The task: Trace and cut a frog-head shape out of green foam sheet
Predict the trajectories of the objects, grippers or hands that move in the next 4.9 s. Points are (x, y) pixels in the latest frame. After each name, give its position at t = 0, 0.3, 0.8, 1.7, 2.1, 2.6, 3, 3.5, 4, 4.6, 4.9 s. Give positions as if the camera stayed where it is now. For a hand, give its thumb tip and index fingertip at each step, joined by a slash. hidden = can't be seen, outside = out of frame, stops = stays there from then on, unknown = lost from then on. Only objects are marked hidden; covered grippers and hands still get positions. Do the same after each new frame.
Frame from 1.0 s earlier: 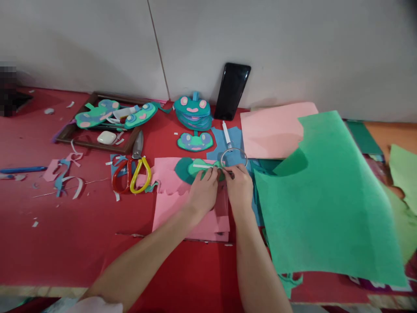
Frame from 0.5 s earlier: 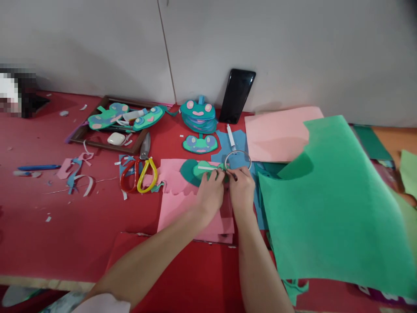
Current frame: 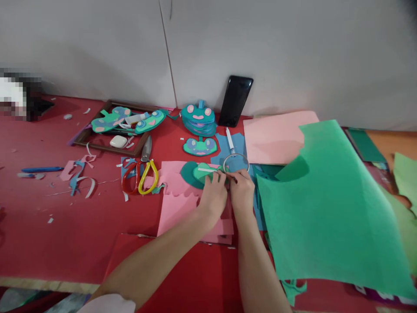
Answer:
thin roll of white double-sided tape: (236, 165) (252, 159) (238, 164) (226, 163) (227, 162) (241, 178) (252, 182) (255, 174) (246, 170) stops
left hand: (222, 187)/(223, 179) (226, 186)/(224, 177) (221, 183)/(226, 174) (220, 177)/(221, 178) (218, 174)/(220, 177) (223, 179)/(223, 184) (214, 172)/(214, 177) (203, 166)/(202, 170) (202, 171)/(198, 176) (200, 174)/(198, 178) (198, 174)/(197, 178)
right hand: (233, 175)/(225, 175) (241, 171)/(239, 169) (233, 169)/(233, 169) (228, 172)/(221, 174) (235, 172)/(231, 168) (244, 170)/(226, 168) (235, 169)/(231, 170) (240, 168)/(234, 169) (229, 173)/(225, 167) stops

